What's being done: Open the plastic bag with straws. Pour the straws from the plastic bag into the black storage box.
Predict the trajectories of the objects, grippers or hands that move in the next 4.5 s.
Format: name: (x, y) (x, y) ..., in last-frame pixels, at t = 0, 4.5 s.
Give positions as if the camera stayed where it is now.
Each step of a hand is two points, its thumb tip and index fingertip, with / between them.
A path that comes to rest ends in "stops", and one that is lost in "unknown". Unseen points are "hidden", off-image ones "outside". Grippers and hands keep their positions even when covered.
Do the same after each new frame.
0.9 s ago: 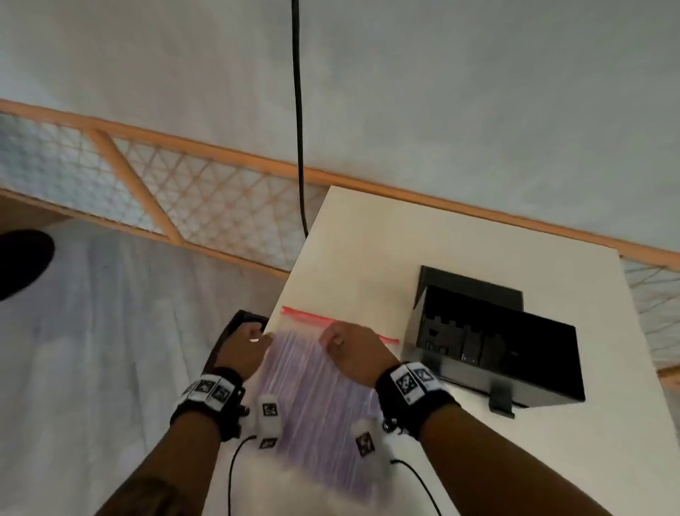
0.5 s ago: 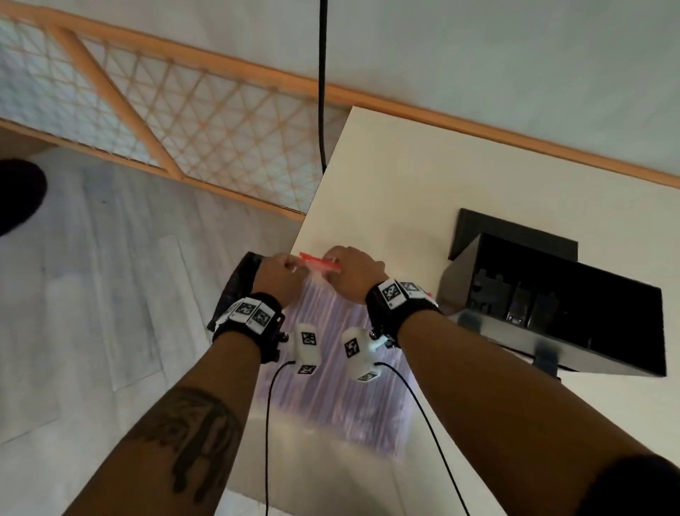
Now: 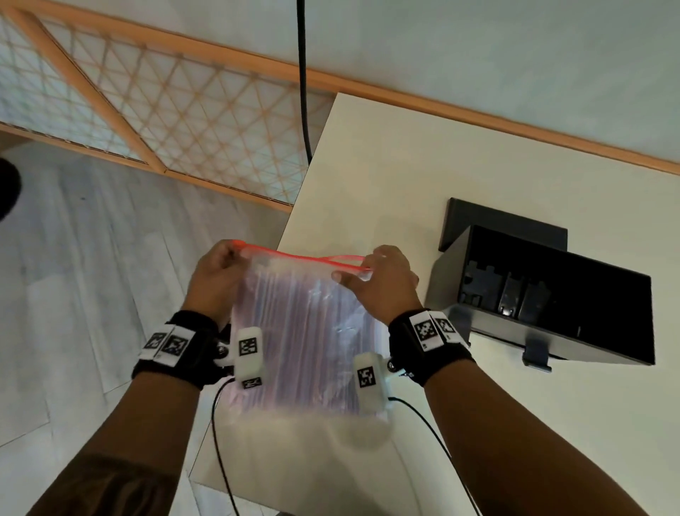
clear plastic bag with red zipper: (308, 332) (427, 295)
bunch of pink and blue striped straws: (308, 340) (493, 265)
left hand: (250, 251)/(253, 252) (514, 372)/(436, 336)
right hand: (334, 273)/(355, 281) (383, 333)/(402, 340)

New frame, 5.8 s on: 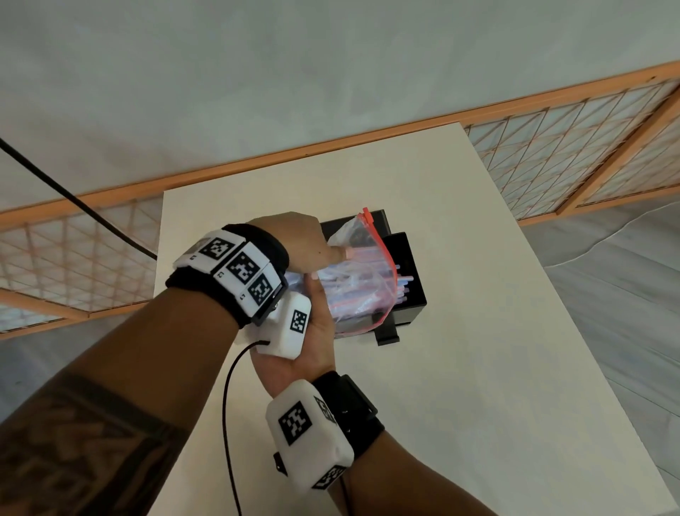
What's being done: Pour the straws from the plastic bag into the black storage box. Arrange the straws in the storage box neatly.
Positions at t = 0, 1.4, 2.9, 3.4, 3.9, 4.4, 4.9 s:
clear plastic bag with red zipper: (348, 279) (319, 313) (86, 377) outside (180, 399) (173, 366) (173, 366)
bunch of pink and blue striped straws: (353, 285) (347, 282) (326, 284) (326, 284) (326, 284) (317, 285) (318, 285)
left hand: (355, 249)/(304, 266) (344, 250)/(292, 229) (114, 263)/(152, 240) (7, 379)/(27, 355) (180, 394)/(186, 379) (169, 384)/(161, 377) (234, 262)/(238, 249)
right hand: (299, 275)/(258, 283) (275, 295)/(238, 298) (96, 383)/(94, 396) (93, 444)/(159, 377) (299, 334)/(300, 337) (338, 286)/(353, 236) (324, 343)/(334, 234)

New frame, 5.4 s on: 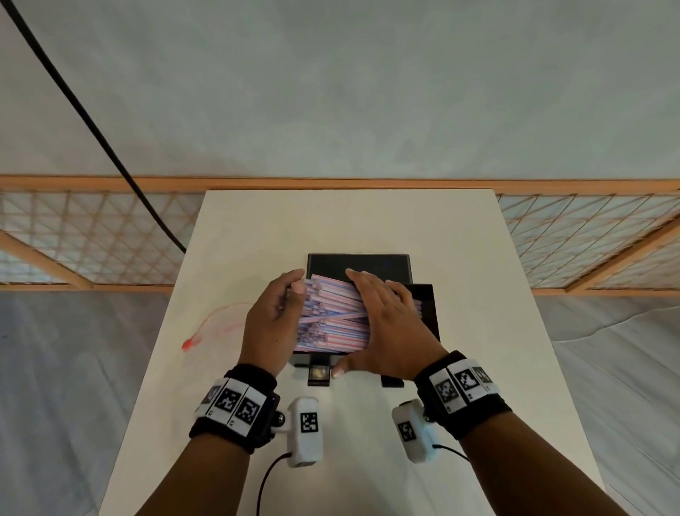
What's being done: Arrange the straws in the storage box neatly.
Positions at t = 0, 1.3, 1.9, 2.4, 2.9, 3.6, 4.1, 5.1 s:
left hand: (298, 283)/(306, 273) (308, 293)/(315, 285) (296, 296)/(291, 277) (302, 302)/(288, 275) (299, 298)/(293, 275) (299, 295)/(297, 270) (296, 306)/(297, 283) (313, 313)/(303, 282)
right hand: (328, 370)/(350, 273) (331, 367)/(345, 289) (330, 367)/(343, 290) (329, 371)/(343, 289) (331, 371)/(335, 289) (327, 372)/(336, 285) (328, 372)/(343, 292) (327, 372)/(335, 289)

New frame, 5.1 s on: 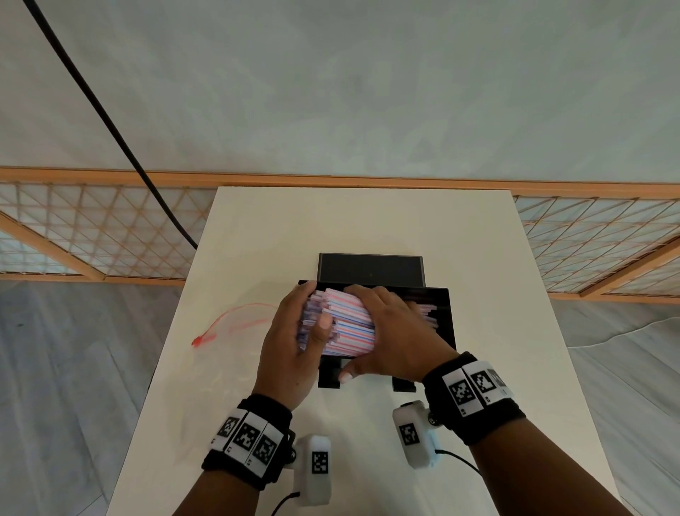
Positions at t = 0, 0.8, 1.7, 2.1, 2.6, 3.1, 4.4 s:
left hand: (327, 317)/(316, 284) (337, 331)/(314, 285) (353, 345)/(308, 288) (348, 344)/(309, 290) (347, 344)/(314, 296) (345, 345)/(311, 295) (345, 340)/(308, 292)
right hand: (339, 376)/(347, 291) (337, 375)/(350, 290) (331, 373)/(340, 304) (331, 367)/(338, 304) stops

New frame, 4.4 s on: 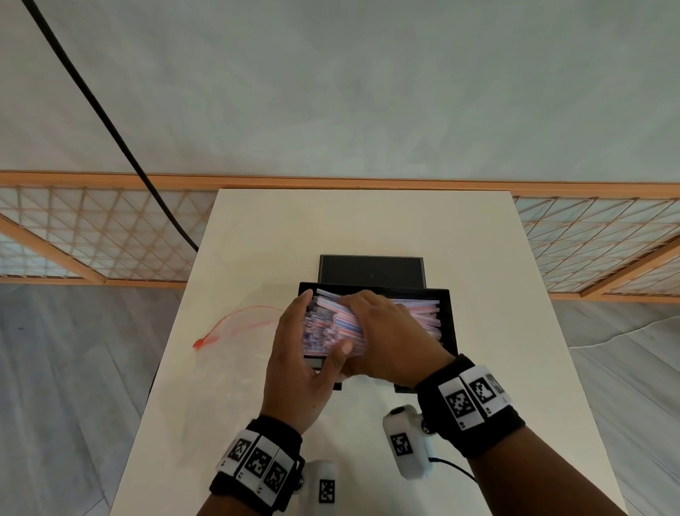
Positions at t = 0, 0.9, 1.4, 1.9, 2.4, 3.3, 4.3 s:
bunch of pink and blue striped straws: (351, 323) (343, 323) (342, 323) (342, 324) (382, 310) (383, 310) (399, 322)
left hand: (347, 341)/(309, 294) (339, 341)/(307, 295) (339, 340)/(303, 290) (341, 343)/(317, 311) (341, 336)/(311, 296) (335, 341)/(309, 301) (333, 344)/(304, 304)
right hand: (333, 368)/(336, 306) (324, 363)/(322, 312) (320, 367)/(315, 311) (324, 358)/(323, 294) (325, 362)/(329, 316) (318, 356)/(308, 309) (322, 357)/(324, 302)

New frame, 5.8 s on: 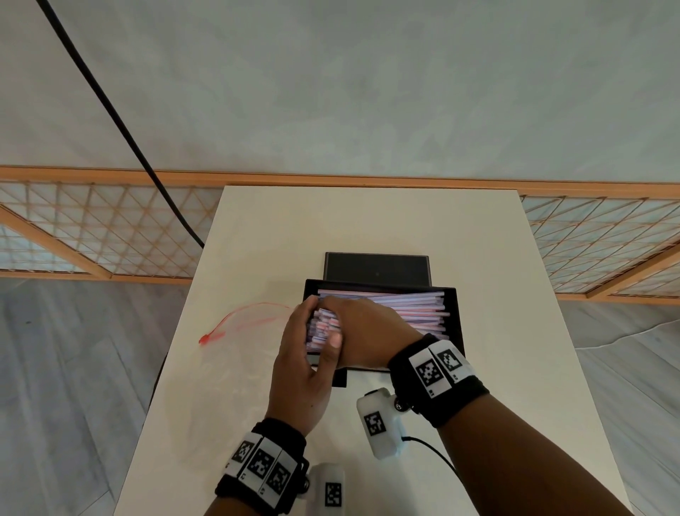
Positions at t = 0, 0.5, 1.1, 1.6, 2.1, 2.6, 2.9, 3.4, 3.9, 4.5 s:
bunch of pink and blue striped straws: (389, 310) (391, 311) (354, 323) (386, 319) stops
left hand: (334, 335)/(316, 297) (329, 333)/(313, 297) (336, 337)/(314, 300) (330, 333)/(317, 299) (328, 334)/(313, 298) (327, 334)/(311, 298) (326, 333)/(313, 299) (319, 334)/(313, 299) stops
right hand: (319, 354)/(316, 318) (314, 351)/(312, 319) (332, 361)/(337, 298) (325, 353)/(321, 322) (325, 345)/(322, 325) (317, 352)/(315, 331) (318, 356)/(315, 330) (317, 363)/(310, 327) (317, 367)/(306, 334) (324, 346)/(313, 320)

